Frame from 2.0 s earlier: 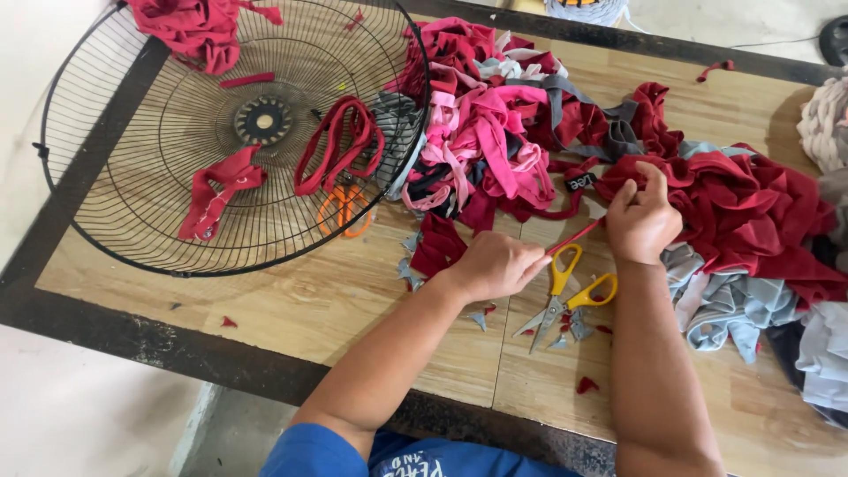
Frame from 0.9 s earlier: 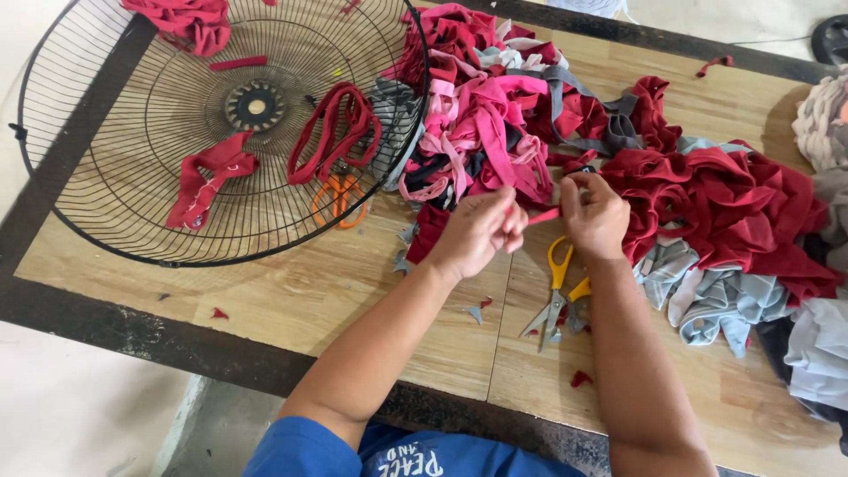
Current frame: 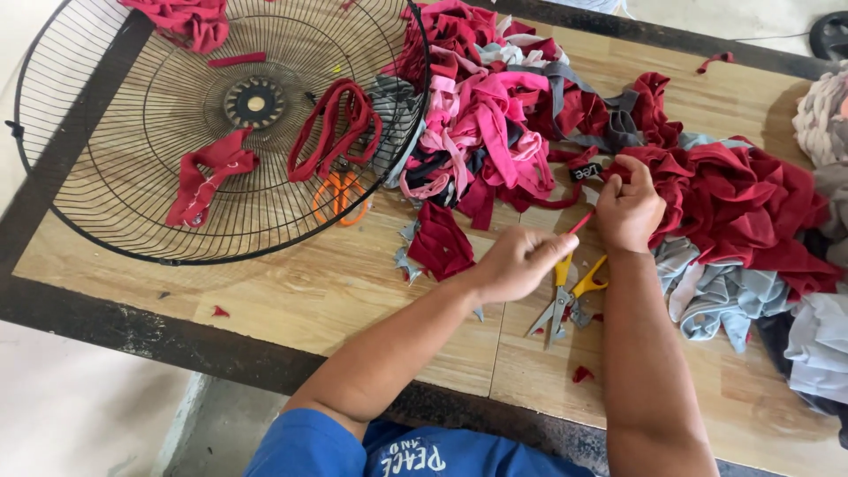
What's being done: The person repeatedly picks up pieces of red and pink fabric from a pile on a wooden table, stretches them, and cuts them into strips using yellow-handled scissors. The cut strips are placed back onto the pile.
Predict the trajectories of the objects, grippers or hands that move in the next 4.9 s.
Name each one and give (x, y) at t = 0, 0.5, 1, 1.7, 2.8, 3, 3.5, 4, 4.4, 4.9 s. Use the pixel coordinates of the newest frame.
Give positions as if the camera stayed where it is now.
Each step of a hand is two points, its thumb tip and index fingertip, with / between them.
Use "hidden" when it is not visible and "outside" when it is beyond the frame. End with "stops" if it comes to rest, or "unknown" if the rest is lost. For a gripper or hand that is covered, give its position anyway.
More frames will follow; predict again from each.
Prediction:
long thin red fabric strip: (582, 223) (540, 221) (579, 237) (558, 206) (592, 220) (570, 201) (542, 225) (573, 217) (560, 217) (540, 217)
left hand: (569, 241)/(535, 282) (540, 233)/(533, 239) (565, 255)/(539, 280) (518, 210)/(515, 157) (552, 235)/(521, 266) (526, 211)/(514, 228) (556, 221)/(526, 232) (551, 227)/(533, 242) (526, 219)/(514, 228) (507, 211)/(519, 219)
right hand: (618, 182)/(618, 160) (550, 194)/(546, 159) (613, 178)/(595, 163) (595, 180)/(586, 166) (667, 170)/(654, 152) (642, 172)/(637, 153) (527, 209)/(517, 179) (611, 175)/(601, 154) (612, 180)/(612, 146) (577, 186)/(580, 143)

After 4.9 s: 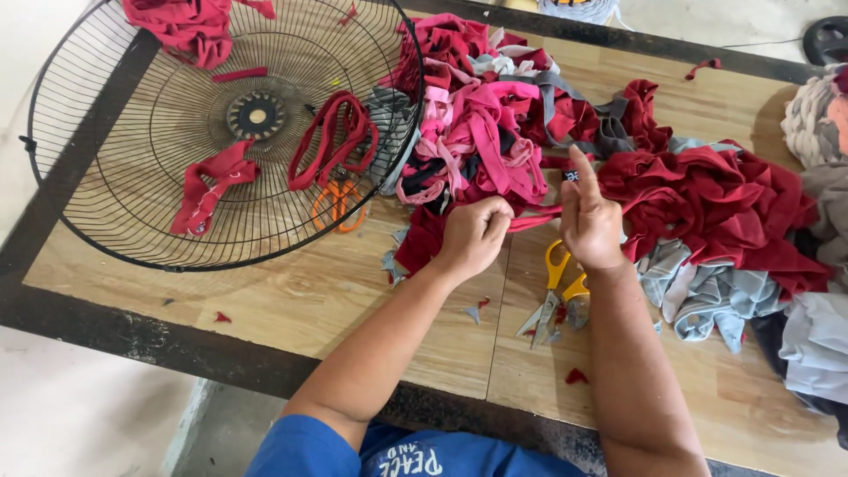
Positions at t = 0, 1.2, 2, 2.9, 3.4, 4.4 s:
long thin red fabric strip: (534, 221) (548, 200) (513, 221) (542, 202) (514, 188) (551, 219)
left hand: (502, 216)/(514, 223) (495, 191)/(474, 211) (513, 199)/(521, 215) (489, 187)/(468, 215) (438, 153)/(450, 177) (528, 218)/(519, 239)
right hand: (569, 190)/(570, 148) (624, 174)/(624, 155) (514, 197)/(515, 169) (626, 177)/(630, 157) (616, 177)/(622, 156) (623, 177)/(625, 157)

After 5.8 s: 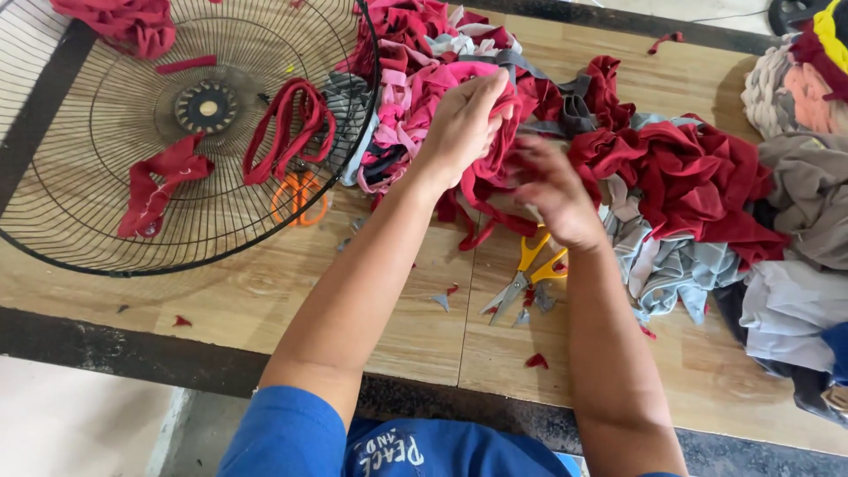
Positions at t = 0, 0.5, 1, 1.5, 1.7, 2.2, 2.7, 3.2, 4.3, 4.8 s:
long thin red fabric strip: (493, 166) (489, 187) (449, 124) (311, 98) (319, 118) stops
wide red fabric piece: hidden hidden hidden hidden hidden (580, 205) (570, 201) (578, 199) (582, 158) (542, 189)
left hand: (500, 75)/(508, 111) (514, 187)/(493, 177) (446, 112)/(445, 122) (282, 60)/(277, 35) (329, 117)/(324, 130) (452, 124)/(439, 149) (557, 191)/(557, 186) (471, 167)/(469, 169) (490, 174)/(492, 165) (479, 148)/(522, 154)
right hand: (525, 197)/(519, 140) (500, 235)/(496, 209) (521, 179)/(517, 142) (553, 166)/(554, 152) (545, 172)/(542, 156) (596, 171)/(599, 165) (559, 162)/(552, 178) (584, 173)/(600, 152) (591, 113)/(586, 97) (524, 152)/(519, 140)

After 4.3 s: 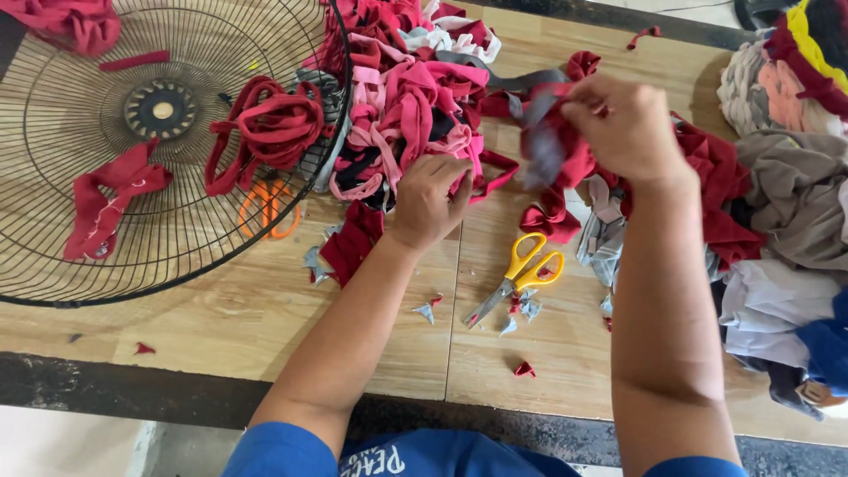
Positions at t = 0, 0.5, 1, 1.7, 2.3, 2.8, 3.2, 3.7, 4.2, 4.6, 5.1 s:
wide red fabric piece: (563, 159) (523, 193) (466, 167) (411, 140) (429, 155) (451, 166) (465, 190) (460, 189) (467, 194) (464, 198) (460, 190)
left hand: (469, 177)/(470, 167) (457, 151)/(501, 155) (416, 124)/(415, 124) (381, 118)/(316, 95) (410, 128)/(403, 124) (420, 123)/(393, 143) (504, 216)/(509, 185) (476, 178)/(479, 168) (473, 175)/(475, 163) (480, 181)/(480, 177) (488, 186)/(484, 176)
right hand: (572, 111)/(567, 95) (504, 155)/(498, 143) (504, 201)/(502, 173) (521, 195)/(512, 180) (528, 194)/(527, 187) (509, 207)/(508, 204) (518, 216)/(504, 177) (474, 223)/(480, 169) (503, 183)/(499, 181) (501, 179)/(494, 176) (499, 187)/(500, 155)

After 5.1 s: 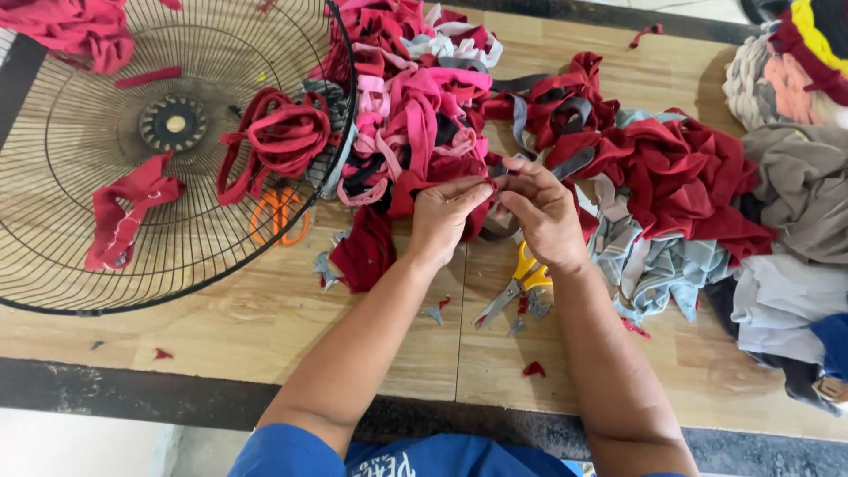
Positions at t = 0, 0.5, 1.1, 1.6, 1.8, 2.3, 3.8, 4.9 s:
wide red fabric piece: (466, 196) (470, 206) (471, 199) (467, 204) (468, 203) (467, 203) (480, 213) (502, 210)
left hand: (495, 191)/(490, 182) (501, 198)/(493, 180) (491, 185)/(498, 190) (498, 187)/(498, 182) (493, 184)/(496, 181) (497, 187)/(501, 191) (497, 189)/(499, 187) (456, 168)/(452, 161)
right hand: (505, 192)/(506, 161) (503, 197)/(521, 159) (505, 189)/(515, 168) (505, 192)/(517, 156) (506, 195)/(524, 157) (504, 194)/(517, 161) (505, 184)/(502, 172) (557, 171)/(548, 177)

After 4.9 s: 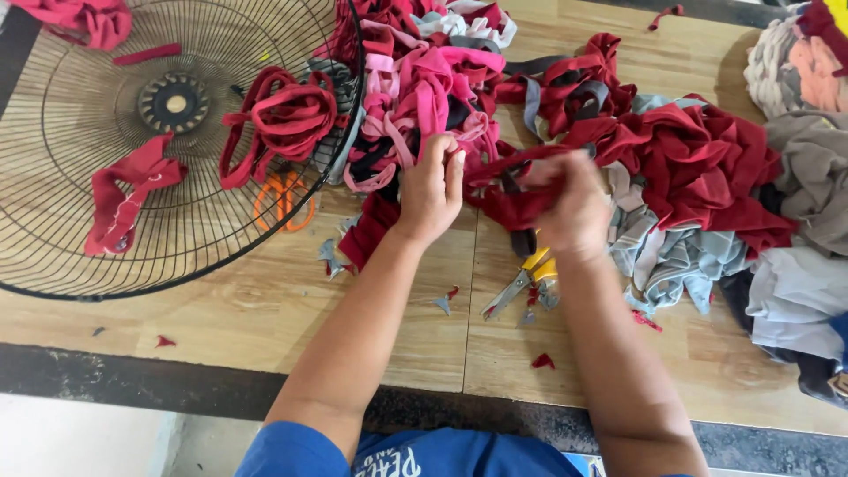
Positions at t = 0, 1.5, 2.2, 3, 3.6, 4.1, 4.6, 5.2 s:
wide red fabric piece: (510, 199) (594, 166) (499, 194) (494, 200) (504, 199) (483, 214) (494, 210) (491, 209)
left hand: (464, 155)/(461, 148) (484, 171)/(479, 169) (486, 167)/(479, 154) (473, 165)/(477, 161) (498, 200)/(504, 202) (481, 184)/(488, 179) (483, 189)/(491, 177) (491, 181)/(491, 157)
right hand: (567, 160)/(559, 165) (666, 142)/(683, 141) (517, 187)/(527, 165) (531, 192)/(556, 135) (536, 185)/(546, 159) (481, 205)/(494, 187) (518, 184)/(518, 172) (495, 202)/(504, 180)

